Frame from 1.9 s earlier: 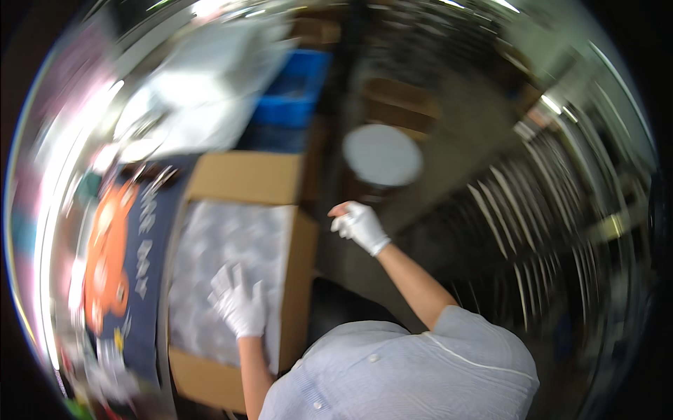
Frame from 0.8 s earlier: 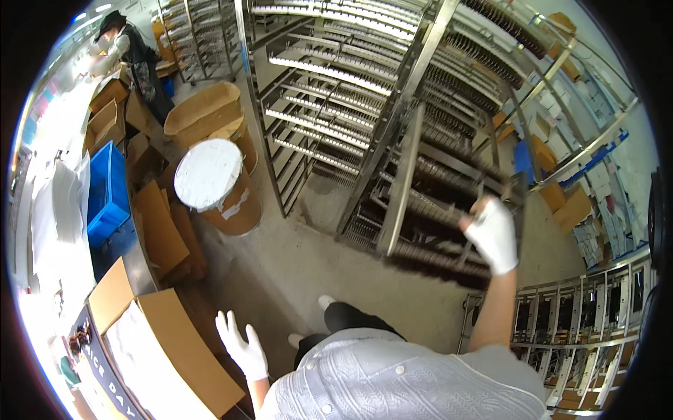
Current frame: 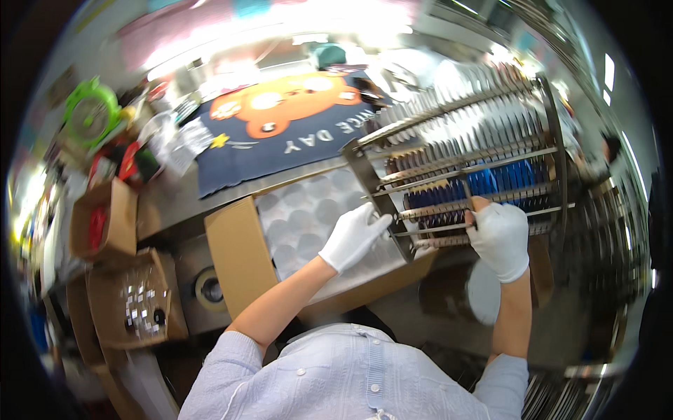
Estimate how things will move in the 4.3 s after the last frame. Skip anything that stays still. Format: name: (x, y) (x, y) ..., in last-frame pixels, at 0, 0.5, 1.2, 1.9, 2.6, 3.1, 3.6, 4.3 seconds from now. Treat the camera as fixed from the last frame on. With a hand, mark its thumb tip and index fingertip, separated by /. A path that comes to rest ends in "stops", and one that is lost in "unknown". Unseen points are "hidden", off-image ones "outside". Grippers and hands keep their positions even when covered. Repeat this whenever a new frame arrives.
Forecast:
metal lens rack: (463, 168) (195, 139) (251, 101) (277, 119) stops
row of dark lenses: (478, 231) (378, 183) (272, 144) (280, 139) (280, 139) hidden hidden hidden
left hand: (389, 219)/(381, 224) (221, 194)/(237, 206) (212, 141)/(192, 135) (213, 182)/(199, 168) (46, 224)/(42, 212) (56, 183)/(55, 173) (70, 131)/(63, 123) (77, 128)/(70, 120)
right hand: (474, 213)/(474, 207) (220, 169)/(218, 164) (262, 105)/(266, 95) (370, 108)/(368, 107) (204, 60)/(201, 50) (96, 96)/(95, 77) (93, 93)/(91, 75) (100, 87)/(102, 89)

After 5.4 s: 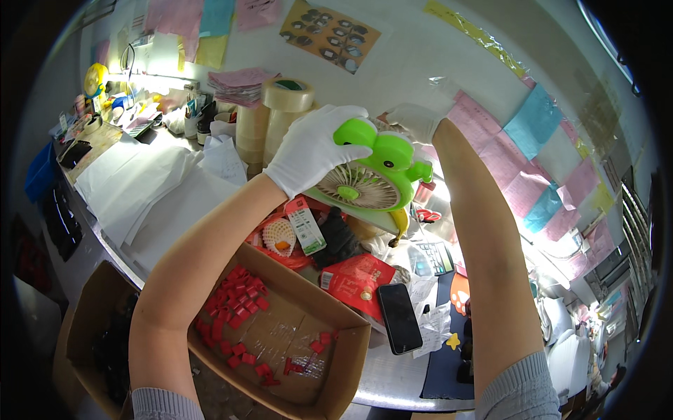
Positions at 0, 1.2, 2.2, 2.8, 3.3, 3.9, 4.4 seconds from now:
green frog desk fan: (363, 173) (365, 172) (361, 150) (385, 150) (374, 155) stops
left hand: (361, 153)/(360, 116) (365, 152)/(363, 115) (373, 102)/(362, 76) (395, 136)/(377, 101) (515, 332)/(545, 297) outside outside
right hand: (382, 122)/(368, 121) (373, 113)/(368, 116) (473, 168)/(468, 157) (560, 341)/(566, 323) (554, 398)/(560, 384) outside outside/(484, 406)

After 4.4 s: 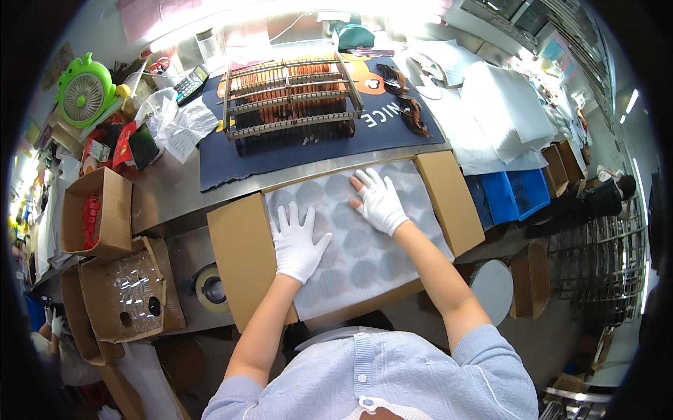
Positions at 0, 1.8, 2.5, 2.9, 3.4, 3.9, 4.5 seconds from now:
metal lens rack: (291, 100) (283, 101) (294, 93) (284, 103) (313, 91) (332, 127) outside
thin metal retaining rods: hidden (402, 88) (465, 87) (508, 133) hidden hidden hidden
left hand: (326, 236)/(309, 207) (253, 114)/(249, 112) (268, 107)/(258, 111) (269, 102)/(249, 107) (286, 97)/(265, 105) (305, 158)/(284, 166) (97, 130)/(105, 116)
right hand: (352, 202)/(355, 178) (418, 68)/(409, 68) (465, 66)/(461, 65) (511, 136)/(505, 137) (530, 172)/(527, 167) (491, 152)/(499, 103) unknown

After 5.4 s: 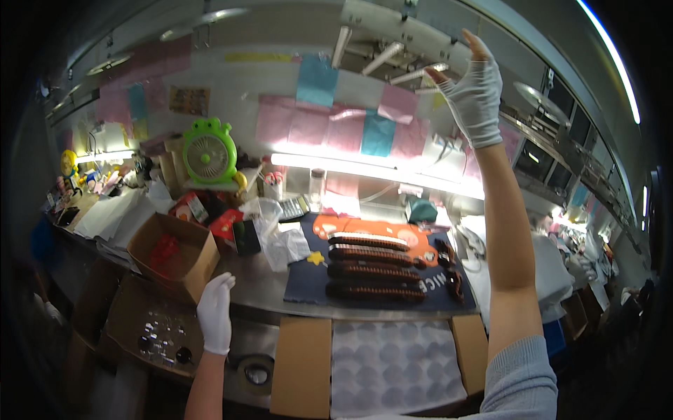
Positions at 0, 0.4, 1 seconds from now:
left hand: (225, 289)/(230, 278) (347, 310)/(345, 290) (363, 304)/(361, 289)
right hand: (424, 78)/(460, 45) (432, 293)/(427, 282) (362, 290)/(366, 284)

